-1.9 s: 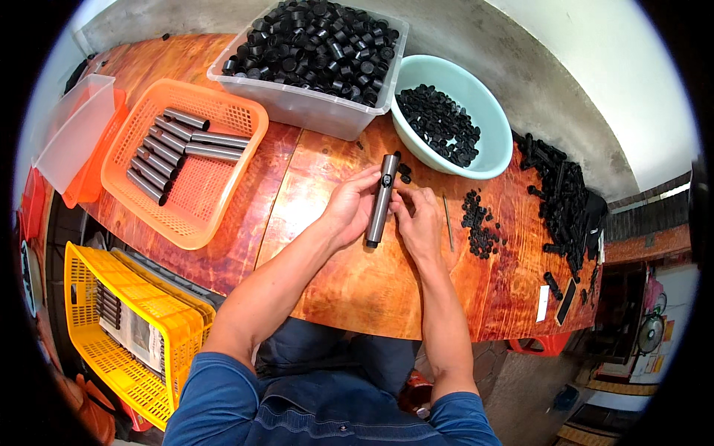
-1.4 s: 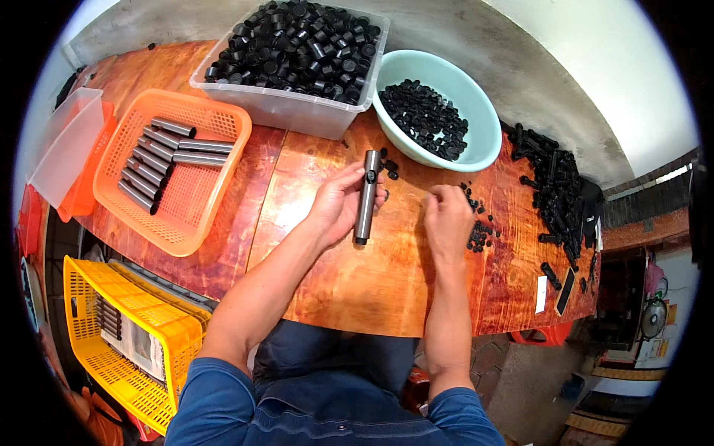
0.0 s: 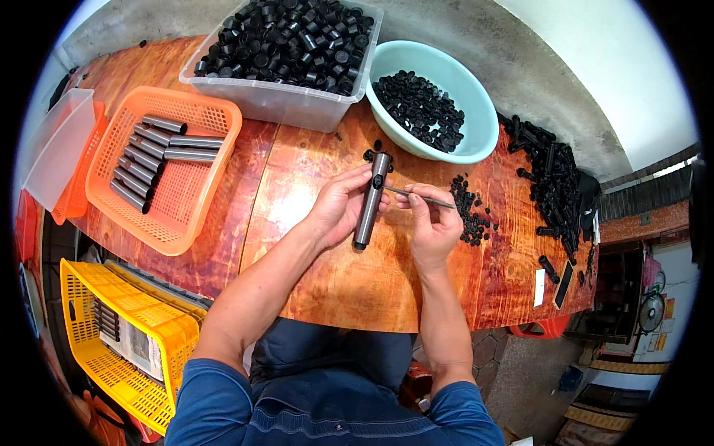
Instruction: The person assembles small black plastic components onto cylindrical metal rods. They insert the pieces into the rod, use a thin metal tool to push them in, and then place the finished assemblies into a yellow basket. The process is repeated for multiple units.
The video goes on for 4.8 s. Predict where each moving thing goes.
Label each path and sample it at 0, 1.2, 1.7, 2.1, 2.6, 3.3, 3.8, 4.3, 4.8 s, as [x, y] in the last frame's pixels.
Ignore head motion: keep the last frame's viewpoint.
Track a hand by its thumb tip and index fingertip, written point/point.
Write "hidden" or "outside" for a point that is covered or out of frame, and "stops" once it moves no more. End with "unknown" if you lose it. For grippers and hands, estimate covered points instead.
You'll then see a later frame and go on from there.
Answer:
metal tube with black core: [371, 201] [375, 204] [374, 204] [370, 196] [355, 185] [368, 198] [372, 205] [371, 208] [375, 211]
thin metal tool: [419, 197] [415, 203] [419, 206] [442, 205] [445, 212] [448, 221] stops
small black oval button: [377, 181] [382, 187] [382, 187] [380, 188] [379, 189] [394, 181] [382, 189] [380, 192] hidden
left hand: [368, 170]/[384, 166] [377, 173]/[392, 168] [378, 173]/[392, 168] [367, 164]/[384, 164] [347, 153]/[364, 157] [365, 166]/[381, 166] [374, 176]/[387, 168] [377, 177]/[388, 173] [385, 183]/[396, 178]
right hand: [413, 195]/[415, 190] [407, 197]/[413, 197] [412, 199]/[415, 199] [441, 197]/[443, 198] [423, 192]/[432, 187] [395, 191]/[401, 175] [385, 196]/[389, 184] [379, 200]/[387, 185] [400, 187]/[404, 179]

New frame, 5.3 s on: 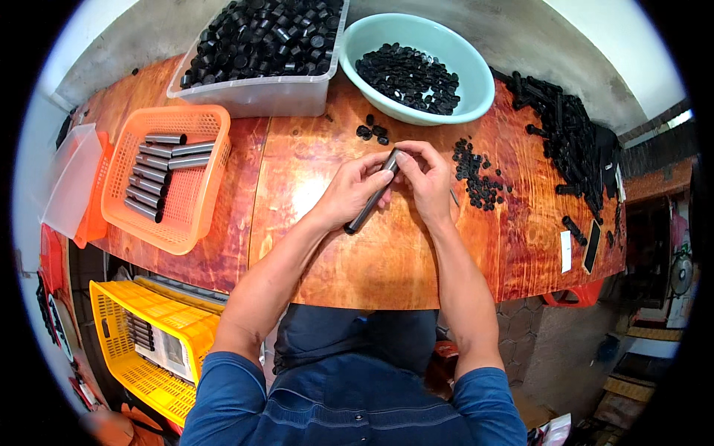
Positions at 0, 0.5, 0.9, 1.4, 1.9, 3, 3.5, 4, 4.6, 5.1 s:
metal tube with black core: [374, 192] [362, 184] [355, 196] [352, 196] [349, 198] [352, 208] [311, 211] [216, 300] [188, 329] [214, 328]
left hand: [392, 172]/[403, 160] [366, 200]/[370, 169] [359, 209]/[362, 187] [352, 210]/[353, 189] [354, 212]/[358, 191] [359, 219]/[356, 203] [294, 187]/[320, 183] [204, 293]/[213, 276] [183, 322]/[169, 321] [206, 324]/[196, 327]
right hand: [398, 155]/[397, 148] [379, 173]/[375, 164] [371, 195]/[369, 183] [374, 197]/[374, 187] [349, 157]/[354, 161] [355, 156]/[362, 158] [382, 133]/[374, 152] [389, 127]/[386, 143] [395, 123]/[402, 142] [393, 122]/[402, 140]

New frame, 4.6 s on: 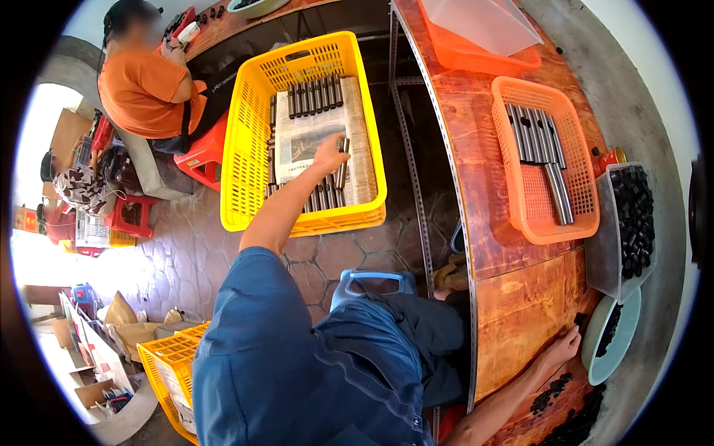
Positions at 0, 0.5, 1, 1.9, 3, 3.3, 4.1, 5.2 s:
metal tube with black core: [341, 163] [347, 190] [348, 196] hidden hidden hidden hidden hidden
hollow metal tube with slot: [556, 195] [556, 195] [556, 195] [556, 195] [553, 198] [548, 195] [573, 292] [556, 323]
left hand: [349, 158]/[341, 138] [352, 182]/[339, 167] [356, 182]/[341, 171] [353, 196]/[340, 178] [557, 201]/[557, 196] [553, 196]/[554, 193] [589, 279]/[595, 289] [571, 328]/[571, 326]
right hand: [578, 328]/[565, 336] [578, 327]/[566, 335] [577, 327]/[565, 333] [576, 327]/[564, 334] [576, 325]/[563, 330] [577, 325]/[564, 330] [569, 322]/[560, 325] [582, 348]/[580, 341]

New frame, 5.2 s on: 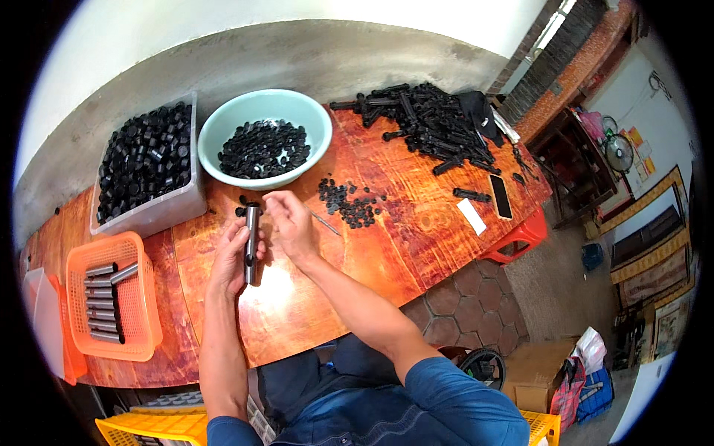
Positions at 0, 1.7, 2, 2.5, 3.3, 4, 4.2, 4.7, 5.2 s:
hollow metal tube with slot: [251, 244] [252, 241] [260, 243] [255, 233] [292, 257] [198, 227] [199, 230] [187, 237] [184, 234]
long black plastic insert: hidden [331, 195] [293, 194] [291, 199] [272, 200] [252, 229] [242, 238] [243, 271] [244, 267]
left hand: [248, 227]/[252, 220] [242, 224]/[250, 212] [242, 232]/[252, 217] [234, 224]/[245, 209] [270, 253]/[287, 247] [165, 227]/[182, 206] [166, 229]/[180, 208] [156, 239]/[166, 221] [151, 238]/[161, 213]
right hand: [271, 199]/[266, 201] [366, 183]/[361, 170] [333, 166]/[325, 158] [333, 181]/[324, 176] [301, 217]/[300, 204] [284, 231]/[282, 222] [266, 255]/[260, 242] [264, 283]/[256, 270] [263, 280]/[255, 267]

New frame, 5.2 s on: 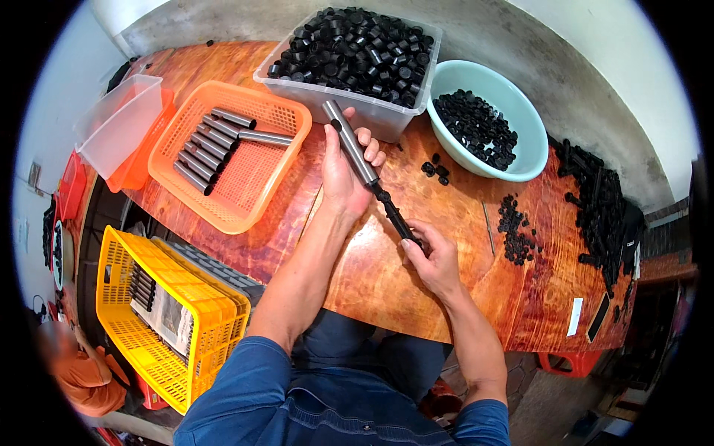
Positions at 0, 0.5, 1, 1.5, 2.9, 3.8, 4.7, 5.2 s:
hollow metal tube with slot: [351, 144] [369, 142] [435, 134] [492, 209] stops
long black plastic insert: [396, 217] [401, 216] [424, 217] [437, 259] [442, 256] [439, 257] [437, 255] [447, 265]
left hand: [325, 126]/[354, 112] [349, 128]/[381, 117] [425, 175]/[446, 171] [460, 242]/[466, 236] [462, 237]/[467, 238] [459, 237]/[466, 239] [455, 236]/[463, 242] [464, 242]/[472, 238]
right hand: [405, 243]/[406, 225] [407, 240]/[414, 224] [424, 233]/[434, 223] [493, 205]/[486, 194] [500, 202]/[491, 190] [499, 202]/[487, 189] [495, 203]/[484, 192] [503, 204]/[485, 188]

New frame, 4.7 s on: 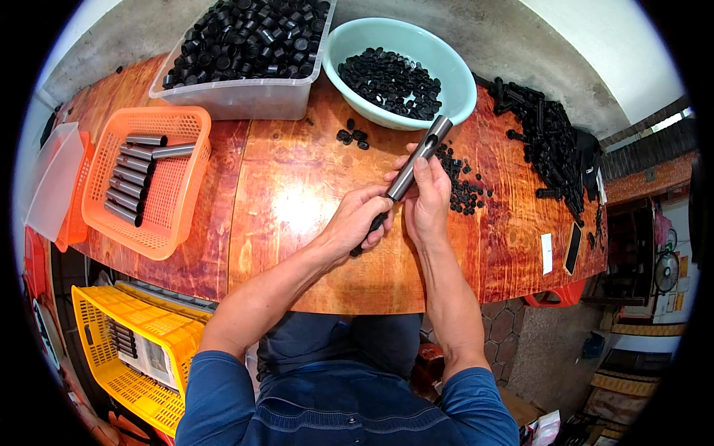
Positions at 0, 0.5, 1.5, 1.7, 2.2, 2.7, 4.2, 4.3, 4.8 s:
hollow metal tube with slot: [418, 158] [421, 158] [297, 100] [297, 102] [302, 108] [307, 110] [392, 118] [413, 135] [421, 153]
long black plastic insert: [374, 225] [385, 234] [342, 188] [346, 187] [355, 187] [355, 189] [372, 203] [380, 216] [376, 225]
left hand: [387, 201]/[399, 205] [397, 206]/[407, 199] [306, 129]/[319, 118] [306, 128]/[320, 110] [311, 132]/[329, 113] [309, 136]/[329, 118] [386, 188]/[393, 165] [393, 201]/[404, 183] [388, 195]/[400, 204]
right hand: [422, 156]/[409, 147] [432, 155]/[409, 143] [358, 202]/[343, 199] [363, 197]/[340, 199] [360, 198]/[352, 185] [358, 203]/[351, 186] [440, 168]/[429, 160] [445, 155]/[431, 140] [419, 157]/[405, 153]

